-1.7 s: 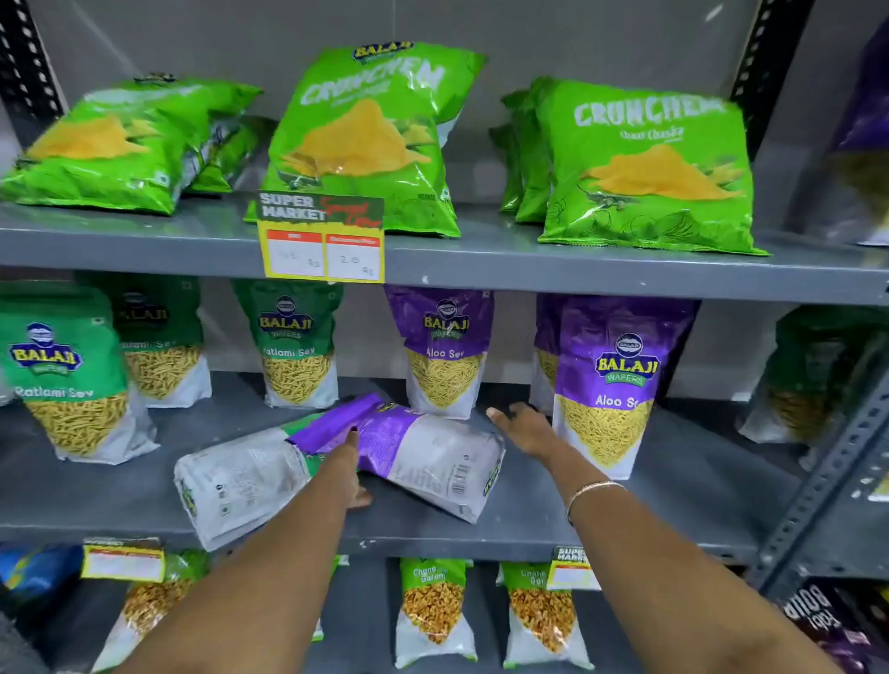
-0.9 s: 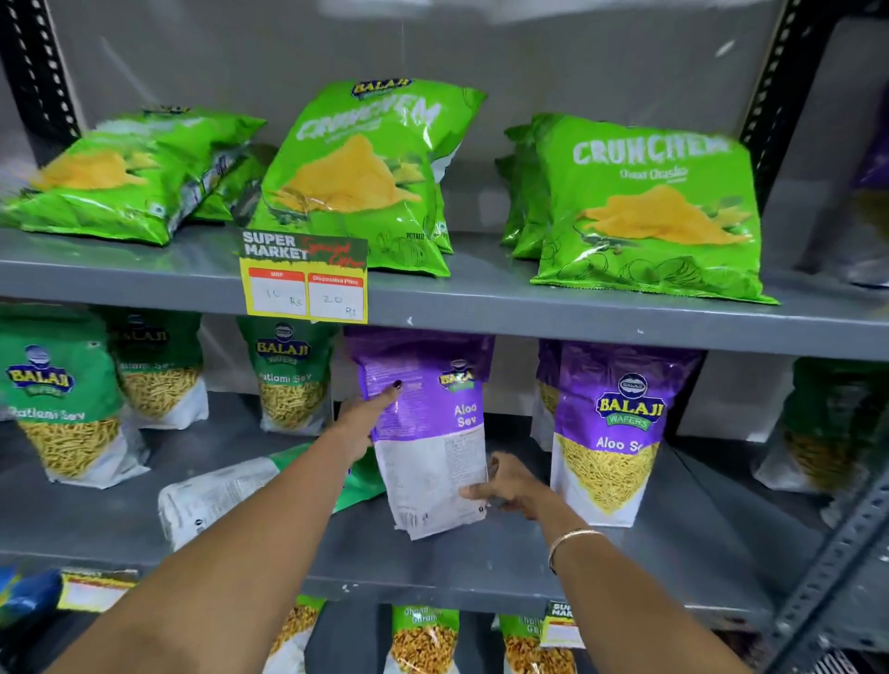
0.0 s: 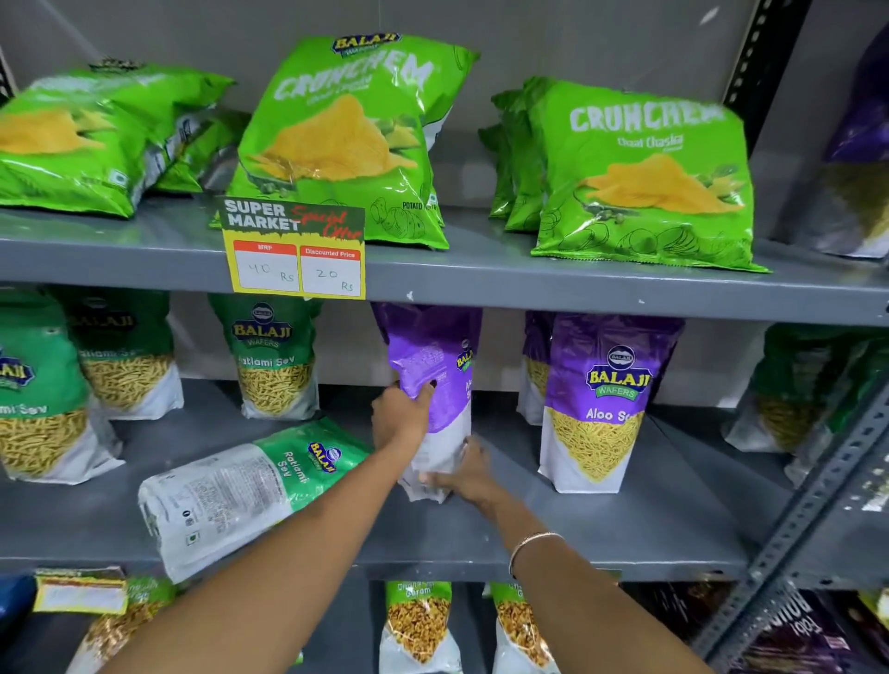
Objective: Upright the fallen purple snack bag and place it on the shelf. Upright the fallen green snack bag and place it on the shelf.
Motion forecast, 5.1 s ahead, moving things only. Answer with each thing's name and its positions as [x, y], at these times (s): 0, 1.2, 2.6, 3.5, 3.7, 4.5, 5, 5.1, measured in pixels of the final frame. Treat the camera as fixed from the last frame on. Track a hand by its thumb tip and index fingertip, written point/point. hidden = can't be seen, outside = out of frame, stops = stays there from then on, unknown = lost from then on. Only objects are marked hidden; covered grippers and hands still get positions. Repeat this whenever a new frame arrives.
green Balaji Ratlami Sev bag: [250, 489] [250, 489] [219, 428] [248, 403] [253, 404] [255, 397] stops
left hand: [434, 382]/[414, 400] [423, 413]/[407, 399] [194, 469]/[186, 453] [254, 460]/[251, 441] [251, 450]/[251, 443] [234, 427]/[214, 410] [123, 447]/[102, 455] [60, 447]/[31, 461]
right hand: [414, 479]/[454, 448] [460, 457]/[471, 424] [282, 389]/[291, 385] [220, 506]/[281, 462] [219, 494]/[275, 462] [249, 475]/[302, 434] [251, 475]/[255, 481] [210, 480]/[214, 490]

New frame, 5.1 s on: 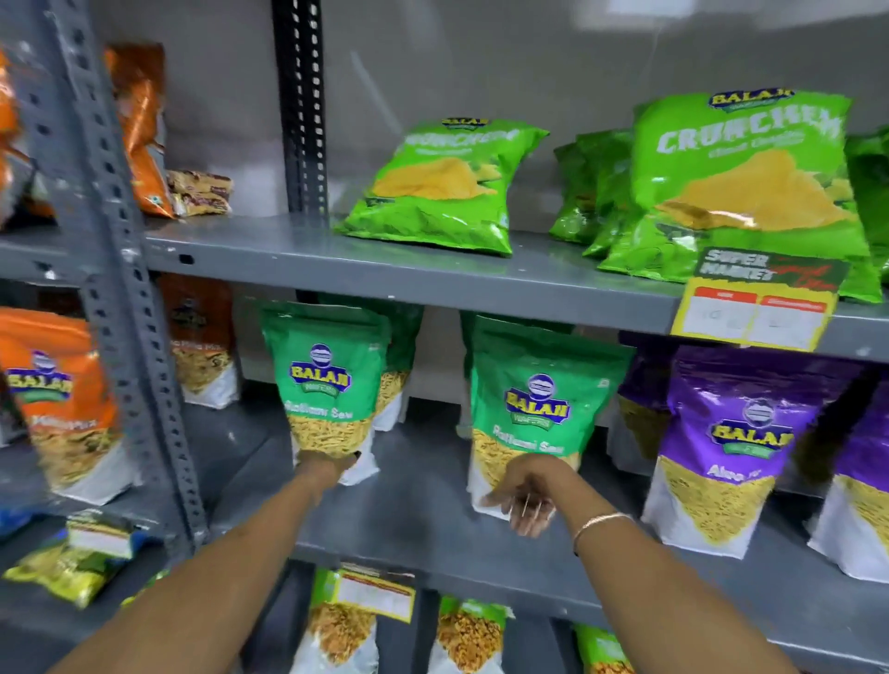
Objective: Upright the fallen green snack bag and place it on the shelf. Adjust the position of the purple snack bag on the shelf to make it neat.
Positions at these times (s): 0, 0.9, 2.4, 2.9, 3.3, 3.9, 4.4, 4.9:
purple Balaji Aloo Sev bag: [733, 453] [733, 453] [733, 453] [733, 453] [733, 453] [733, 453] [733, 456] [762, 497]
green Balaji Ratlami Sev bag: [536, 420] [536, 420] [535, 419] [532, 452] [526, 463] stops
green Balaji Ratlami Sev bag: [325, 392] [329, 417] [290, 432] stops
left hand: [365, 452]/[327, 460] [289, 475]/[282, 451] [503, 495]/[483, 468] [504, 526]/[465, 501] [497, 538]/[464, 506] [573, 598]/[561, 612] [719, 526]/[688, 493] [731, 582]/[684, 542]
right hand: [493, 503]/[508, 515] [327, 478]/[363, 466] [540, 505]/[547, 469] [538, 538]/[553, 495] [535, 552]/[550, 504] [701, 569]/[731, 557] [736, 535]/[726, 496] [780, 593]/[764, 540]

